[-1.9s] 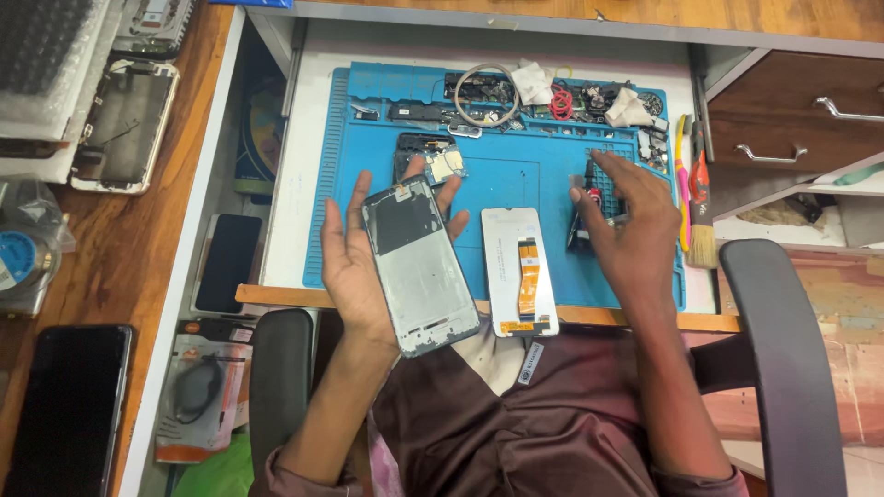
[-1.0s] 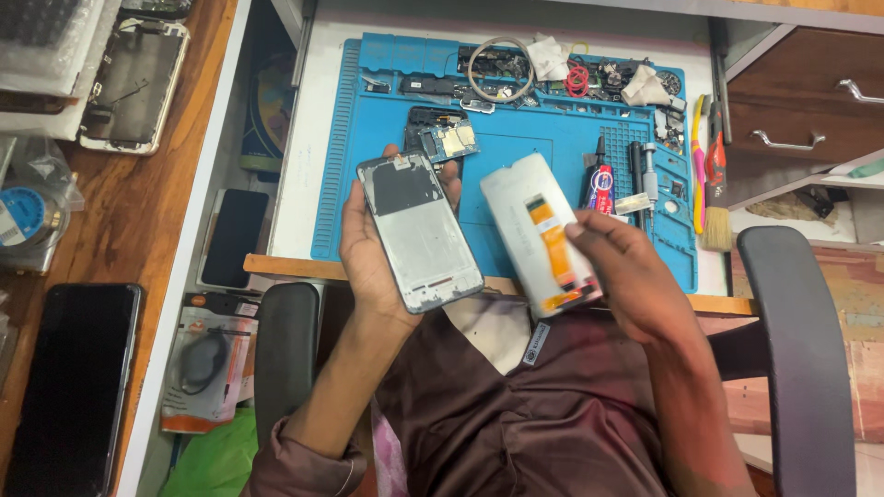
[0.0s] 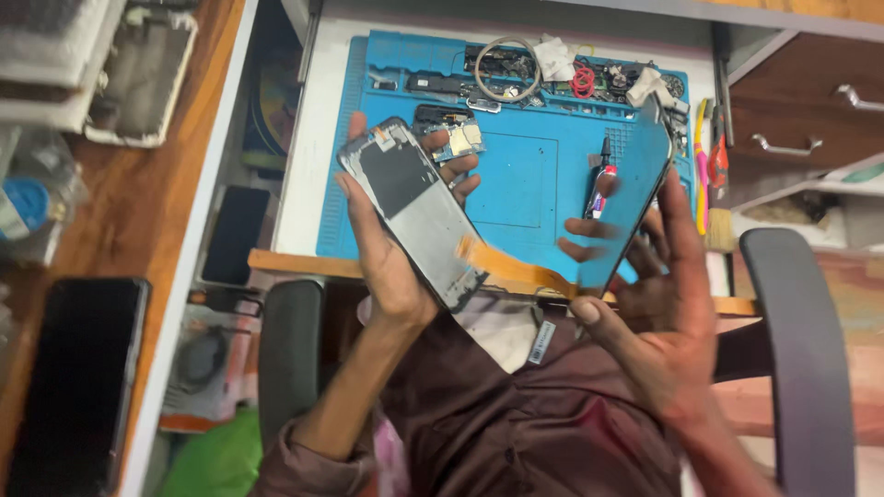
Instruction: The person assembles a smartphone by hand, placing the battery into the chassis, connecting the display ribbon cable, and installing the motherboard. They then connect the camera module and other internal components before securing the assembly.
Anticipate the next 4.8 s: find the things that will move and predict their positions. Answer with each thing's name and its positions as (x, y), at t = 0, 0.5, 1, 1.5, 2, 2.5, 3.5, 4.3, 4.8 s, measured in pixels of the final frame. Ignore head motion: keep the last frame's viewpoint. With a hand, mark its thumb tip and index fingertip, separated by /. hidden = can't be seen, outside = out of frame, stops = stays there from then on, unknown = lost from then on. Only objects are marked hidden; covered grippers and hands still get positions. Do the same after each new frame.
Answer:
phone chassis with battery: (413, 214) (398, 211) (391, 212) (391, 211) (414, 213) (475, 229) (498, 242) stops
display panel with orange ribbon cable: (626, 200) (564, 211) (533, 229) (537, 227) (545, 219) (558, 215) (529, 230) (521, 240) (519, 240)
left hand: (334, 185)/(364, 114) (315, 190)/(339, 118) (306, 205)/(334, 128) (304, 206)/(332, 128) (354, 203)/(363, 130) (435, 199)/(443, 135) (469, 221)/(472, 156) (495, 249)/(485, 159) (496, 254)/(481, 156)
right hand: (575, 305)/(674, 176) (541, 306)/(580, 164) (533, 316)/(558, 187) (539, 317)/(569, 178) (546, 306)/(578, 167) (548, 286)/(569, 171) (527, 306)/(545, 195) (530, 321)/(539, 197) (526, 321)/(537, 195)

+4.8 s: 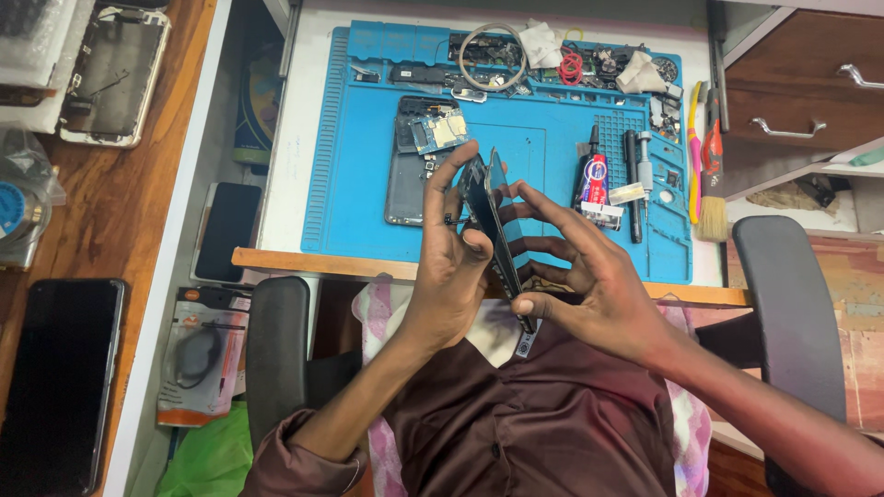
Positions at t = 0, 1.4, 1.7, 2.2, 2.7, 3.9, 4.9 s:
phone chassis with battery: (488, 235) (485, 236) (483, 227) (507, 233) (506, 213) (500, 221) (516, 232)
display panel with orange ribbon cable: (506, 232) (499, 230) (495, 222) (509, 230) (507, 211) (500, 223) (516, 235)
left hand: (477, 248)/(466, 148) (488, 247)/(484, 150) (491, 244)/(488, 148) (508, 232)/(504, 166) (455, 204)/(454, 145) (451, 216)/(451, 185) (483, 216)/(479, 196)
right hand: (513, 314)/(524, 186) (505, 319)/(519, 209) (501, 314)/(517, 209) (525, 290)/(537, 202) (578, 236)/(627, 135) (576, 241)/(577, 218) (570, 241)/(573, 223)

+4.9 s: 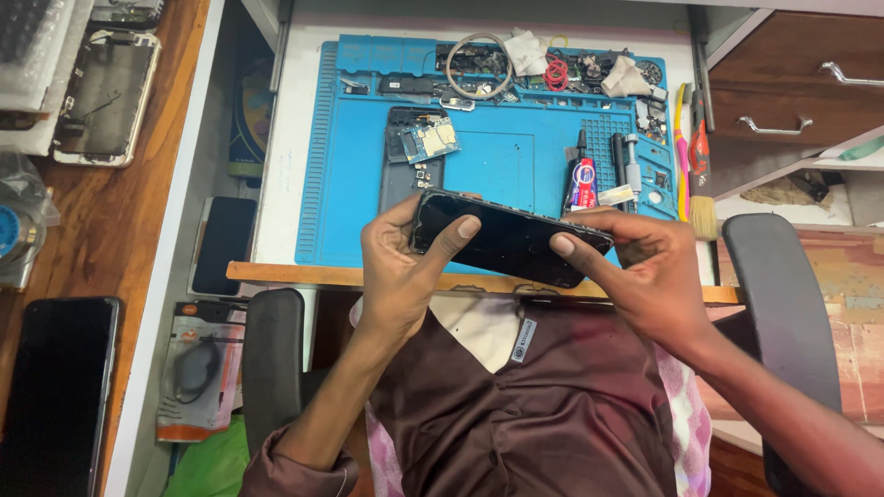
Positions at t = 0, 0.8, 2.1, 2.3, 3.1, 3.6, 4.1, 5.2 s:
phone chassis with battery: (508, 237) (511, 243) (502, 232) (500, 240) (498, 229) (489, 236) (456, 214) (463, 226)
small blue circuit board: hidden hidden hidden (587, 246) (558, 286) (542, 300) (520, 270) (521, 280)
left hand: (475, 223)/(470, 203) (487, 243)/(489, 220) (504, 256)/(484, 182) (501, 243)/(482, 178) (493, 243)/(470, 192) (487, 226)/(467, 172) (451, 208)/(426, 155) (458, 211)/(435, 166)
right hand: (562, 244)/(565, 226) (558, 261)/(557, 233) (538, 280)/(548, 210) (569, 277)/(597, 154) (567, 228)/(540, 253) (563, 242)/(515, 252) (552, 272)/(537, 250) (560, 266)/(539, 249)

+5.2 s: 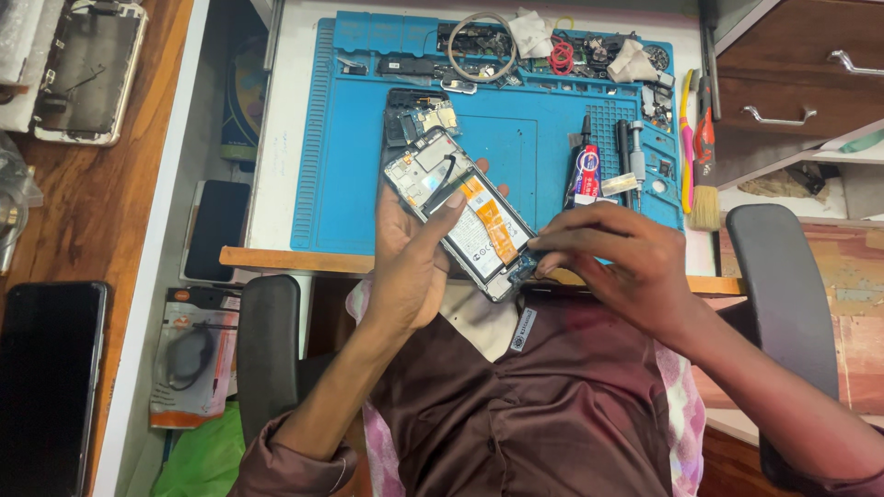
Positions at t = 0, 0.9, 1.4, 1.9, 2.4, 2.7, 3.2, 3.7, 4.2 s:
phone chassis with battery: (463, 213) (485, 241) (477, 241) (476, 249) (476, 253) (467, 217) (504, 203) (502, 195) (472, 198)
small blue circuit board: (521, 269) (561, 234) hidden hidden hidden hidden hidden hidden hidden
left hand: (458, 198)/(435, 151) (475, 215)/(455, 164) (474, 219)/(449, 162) (482, 227)/(473, 180) (486, 232)/(483, 203) (453, 200)/(441, 152) (500, 239)/(498, 204) (534, 279)/(536, 247) (442, 229)/(414, 137)
right hand: (561, 255)/(541, 238) (568, 233)/(567, 213) (567, 294)/(539, 274) (542, 312)/(527, 281) (550, 314)/(521, 288) (545, 269)/(525, 226) (552, 274)/(537, 240) (548, 283)/(534, 244) (568, 283)/(532, 248)

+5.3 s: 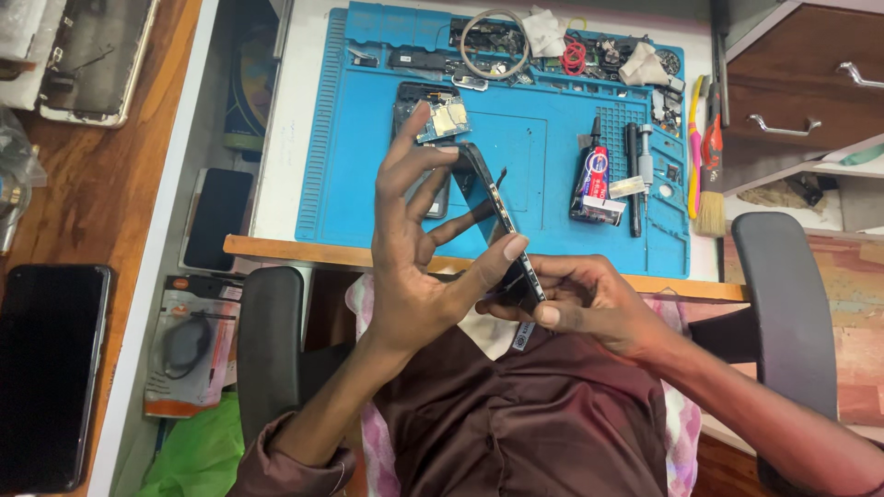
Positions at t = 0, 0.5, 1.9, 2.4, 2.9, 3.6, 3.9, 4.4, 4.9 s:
phone chassis with battery: (500, 225) (495, 229) (502, 232) (499, 236) (491, 241) (509, 223) (501, 225) (486, 216) (466, 212)
display panel with orange ribbon cable: (490, 229) (488, 233) (494, 239) (491, 243) (485, 247) (471, 250) (468, 249) (449, 239) (436, 241)
left hand: (517, 248)/(447, 163) (501, 240)/(442, 160) (473, 213)/(442, 165) (469, 212)/(448, 172) (476, 209)/(456, 141) (464, 211)/(434, 117) (499, 243)/(453, 133) (452, 197)/(423, 137) (437, 188)/(409, 154)
right hand: (540, 312)/(497, 281) (538, 315)/(492, 273) (549, 315)/(503, 291) (548, 322)/(502, 287) (537, 309)/(499, 286) (570, 293)/(514, 272) (561, 302)/(505, 288) (544, 303)/(545, 281) (536, 281)/(562, 282)

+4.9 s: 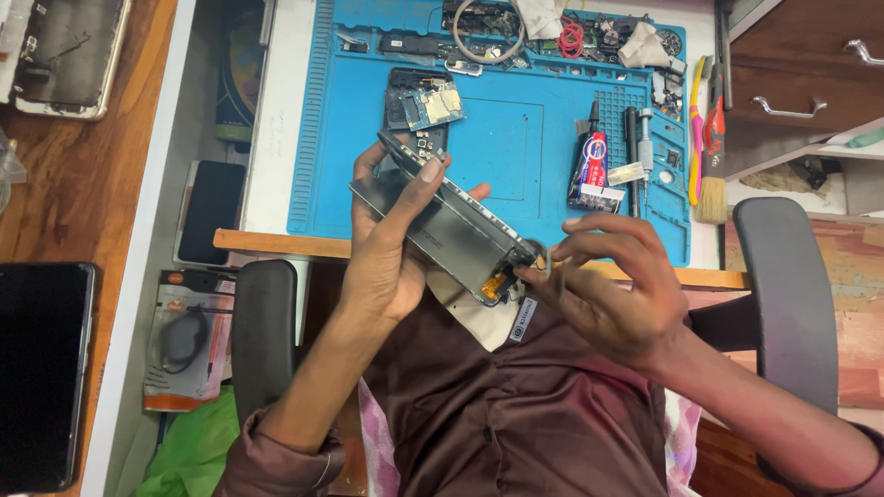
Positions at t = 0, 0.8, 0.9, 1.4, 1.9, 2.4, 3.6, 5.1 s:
phone chassis with battery: (461, 202) (478, 203) (473, 200) (476, 210) (462, 208) (465, 211) (474, 217) (509, 211)
display panel with orange ribbon cable: (431, 232) (434, 240) (432, 239) (438, 250) (429, 247) (433, 248) (440, 260) (435, 260)
left hand: (431, 178)/(402, 143) (459, 193)/(408, 137) (455, 195)/(404, 144) (457, 199)/(414, 157) (447, 193)/(408, 154) (452, 197)/(408, 153) (474, 205)/(427, 142) (343, 182)/(390, 151)
right hand: (534, 271)/(560, 272) (525, 281)/(513, 269) (525, 278)/(513, 269) (529, 292)/(525, 279) (533, 296)/(510, 291) (536, 293)/(516, 286) (537, 289)/(511, 266) (543, 295)/(512, 279)

